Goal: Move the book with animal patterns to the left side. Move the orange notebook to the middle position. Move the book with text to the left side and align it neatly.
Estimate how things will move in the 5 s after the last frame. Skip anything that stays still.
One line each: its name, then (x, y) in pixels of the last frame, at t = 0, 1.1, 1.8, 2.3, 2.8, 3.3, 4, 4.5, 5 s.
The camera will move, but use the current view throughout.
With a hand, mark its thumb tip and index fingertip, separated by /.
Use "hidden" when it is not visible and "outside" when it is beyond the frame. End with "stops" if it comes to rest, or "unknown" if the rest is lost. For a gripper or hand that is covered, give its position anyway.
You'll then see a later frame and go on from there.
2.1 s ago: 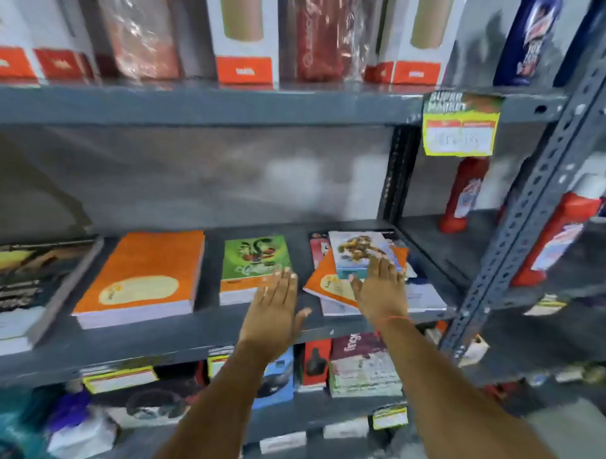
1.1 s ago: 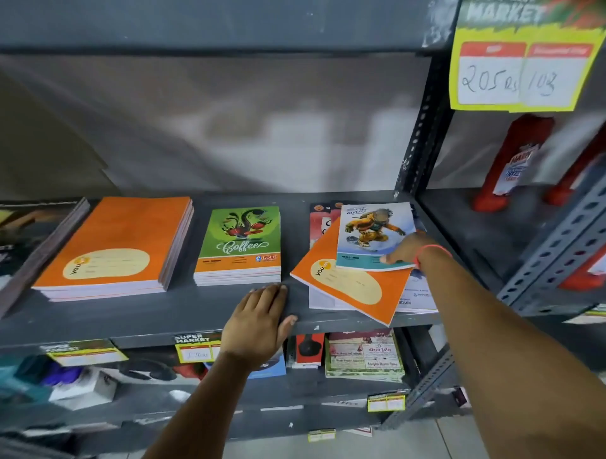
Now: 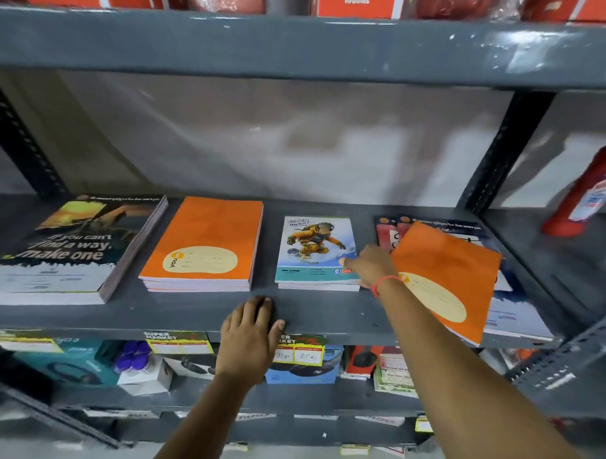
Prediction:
orange notebook: (443, 278) (456, 273) (220, 224) (204, 242) stops
"Present is a gift" book: (507, 298) (507, 298) (507, 298) (507, 298) (507, 298) (474, 276) (402, 225) (70, 212) (40, 237)
left hand: (282, 316)/(268, 307) (395, 264)/(396, 271) (164, 248)/(160, 249) (150, 265)/(145, 266) (323, 252)/(335, 261) (424, 296)/(416, 295) (337, 260)/(337, 254) unknown
right hand: (340, 257)/(355, 266) (482, 306)/(477, 305) (262, 244)/(260, 236) (244, 264)/(246, 265) (388, 241)/(380, 240) (523, 320)/(527, 321) (446, 257)/(458, 255) (141, 243)/(144, 235) (93, 270)/(109, 262)

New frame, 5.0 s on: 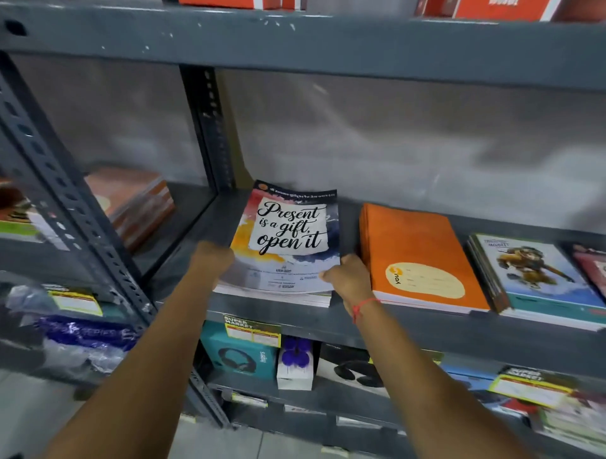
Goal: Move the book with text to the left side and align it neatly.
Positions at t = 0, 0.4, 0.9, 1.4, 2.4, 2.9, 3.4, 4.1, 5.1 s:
"Present is a gift" book: (286, 237) (287, 244) (290, 269) (290, 269) (290, 269) (290, 269) hidden hidden hidden
"Present is a gift" book: (594, 265) (594, 265) (594, 265) outside (582, 252) (303, 232) (286, 246) (281, 244) (285, 240)
left hand: (221, 257)/(222, 256) (225, 261)/(216, 265) (466, 255)/(475, 257) outside (550, 280)/(547, 270) (244, 260)/(245, 257) (220, 245)/(232, 252) (213, 268)/(216, 251) (224, 288)/(219, 267)
right hand: (320, 272)/(331, 265) (319, 277)/(339, 263) (557, 258)/(546, 262) outside outside (345, 268)/(366, 267) (334, 255)/(340, 259) (330, 276)/(338, 263) (317, 303)/(333, 277)

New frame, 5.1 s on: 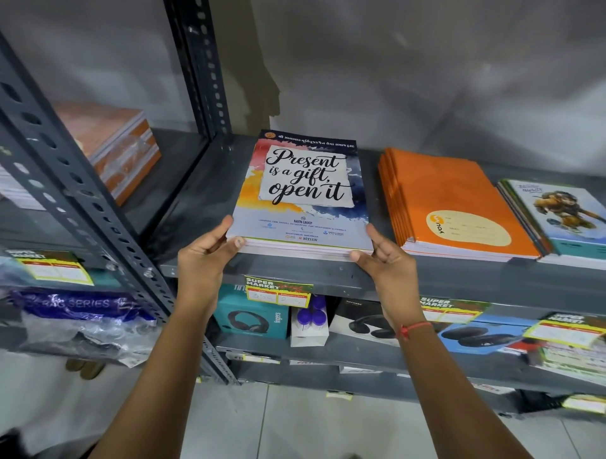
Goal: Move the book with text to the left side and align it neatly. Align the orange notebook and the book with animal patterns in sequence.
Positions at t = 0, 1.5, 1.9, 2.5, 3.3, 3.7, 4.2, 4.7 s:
left hand: (240, 246)/(231, 222) (239, 239)/(230, 218) (237, 237)/(229, 216) (409, 229)/(399, 200) (417, 246)/(402, 222) (412, 240)/(397, 223) (415, 237)/(401, 223) (587, 249)/(554, 223)
right hand: (350, 258)/(364, 229) (358, 248)/(367, 227) (360, 247)/(367, 229) (564, 243)/(560, 228) (516, 256)/(518, 229) (514, 252)/(515, 230) (515, 249)/(515, 230) outside

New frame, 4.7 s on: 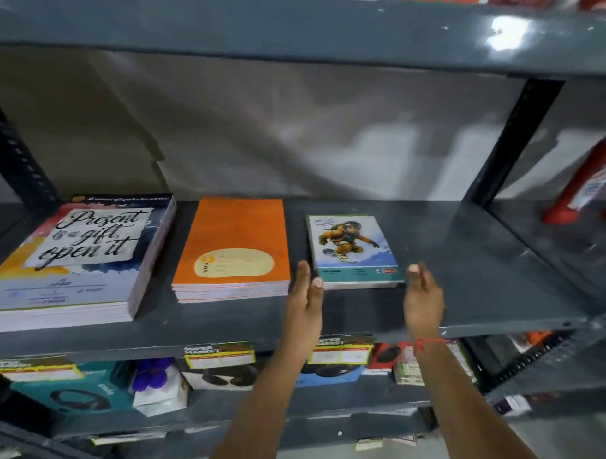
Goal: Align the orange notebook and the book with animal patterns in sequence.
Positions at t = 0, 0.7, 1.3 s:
left hand: (317, 277)/(304, 256) (323, 282)/(315, 265) (321, 278)/(312, 265)
right hand: (413, 265)/(417, 260) (391, 283)/(392, 261) (391, 277)/(393, 261)

